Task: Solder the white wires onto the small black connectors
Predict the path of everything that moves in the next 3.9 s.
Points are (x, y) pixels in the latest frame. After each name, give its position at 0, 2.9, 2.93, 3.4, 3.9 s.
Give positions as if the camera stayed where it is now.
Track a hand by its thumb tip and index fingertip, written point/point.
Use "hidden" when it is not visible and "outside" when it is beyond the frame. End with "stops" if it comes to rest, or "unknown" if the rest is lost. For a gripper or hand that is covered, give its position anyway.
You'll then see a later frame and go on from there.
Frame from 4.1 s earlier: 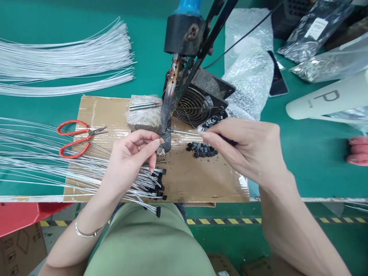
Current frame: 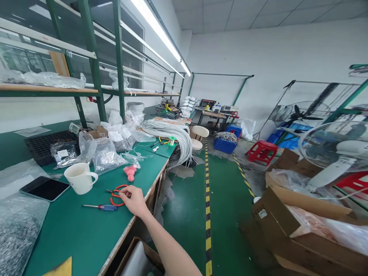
red-handled scissors: (118, 196) (127, 198) stops
small open cardboard box containing a white roll: (140, 261) outside outside outside outside
right hand: (118, 193)/(119, 194) outside outside outside outside

